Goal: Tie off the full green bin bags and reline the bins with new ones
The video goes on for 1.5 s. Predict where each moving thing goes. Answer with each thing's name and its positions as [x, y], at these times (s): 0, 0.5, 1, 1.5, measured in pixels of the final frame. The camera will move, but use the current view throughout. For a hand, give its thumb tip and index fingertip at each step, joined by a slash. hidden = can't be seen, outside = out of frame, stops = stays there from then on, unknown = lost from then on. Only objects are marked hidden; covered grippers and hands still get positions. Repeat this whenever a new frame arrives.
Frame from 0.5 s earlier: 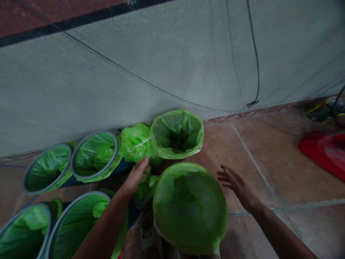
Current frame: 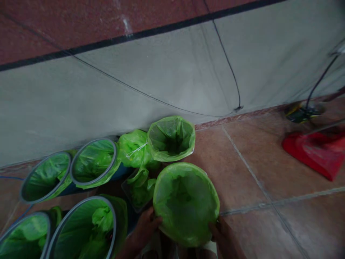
white bin with green liner: [187, 204] [231, 167] [221, 137] [219, 138]
left hand: [166, 219]/[166, 212] [206, 169]/[203, 168] [175, 158]/[177, 165] [168, 155]/[168, 153]
right hand: [208, 222]/[207, 222] [248, 188]/[248, 190] [230, 150]/[230, 151] [222, 150]/[223, 152]

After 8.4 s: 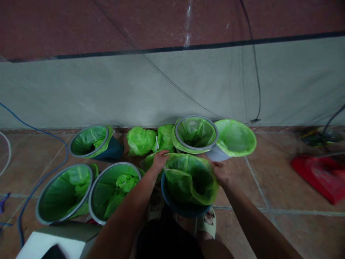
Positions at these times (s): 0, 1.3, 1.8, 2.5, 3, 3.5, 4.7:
green drawstring bin bag: [190, 178] [193, 185] [190, 188] [188, 187] [190, 183] [185, 188] [189, 188]
left hand: [169, 155]/[169, 153] [188, 201]/[199, 184] [172, 213]/[173, 215] [163, 217]/[166, 221] [160, 200]/[166, 202] [142, 208]/[147, 209] [153, 188]/[158, 188]
right hand: [210, 160]/[209, 164] [207, 202]/[208, 208] [217, 177]/[220, 166] [196, 156]/[194, 157] [213, 158]/[209, 155] [229, 167]/[227, 164] [214, 163]/[208, 161]

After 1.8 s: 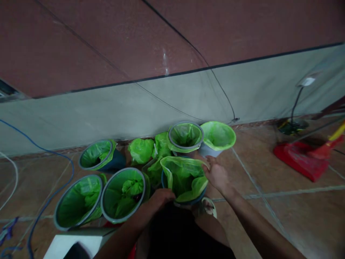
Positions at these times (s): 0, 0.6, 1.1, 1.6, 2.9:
left hand: [172, 200]/[173, 203] [165, 203]/[168, 206] [161, 189]/[166, 191] [147, 201]/[152, 202] [155, 184]/[159, 184]
right hand: [203, 165]/[205, 157] [187, 153]/[185, 154] [199, 152]/[196, 151] [212, 157]/[212, 155] [199, 155]/[195, 154]

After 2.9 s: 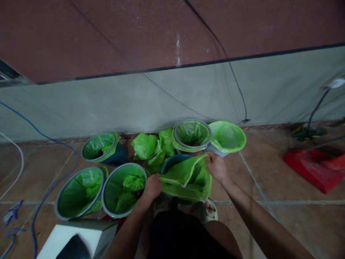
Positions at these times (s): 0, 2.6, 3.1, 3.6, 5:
left hand: [157, 181]/[161, 181] [161, 170]/[164, 173] [162, 171]/[166, 175] [185, 179]/[186, 184] [146, 175]/[150, 173]

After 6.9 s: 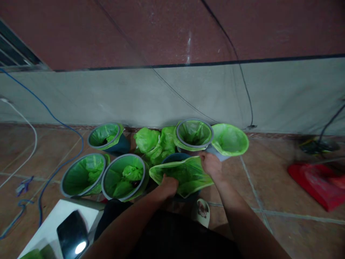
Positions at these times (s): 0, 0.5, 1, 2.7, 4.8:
green drawstring bin bag: [184, 176] [181, 174] [179, 172] [177, 175] [173, 178]
left hand: [173, 190]/[175, 189] [167, 175]/[168, 175] [177, 183]/[178, 180] [170, 155]/[174, 155] [176, 147]/[177, 148]
right hand: [202, 157]/[199, 159] [187, 186]/[182, 176] [184, 173]/[183, 174] unknown

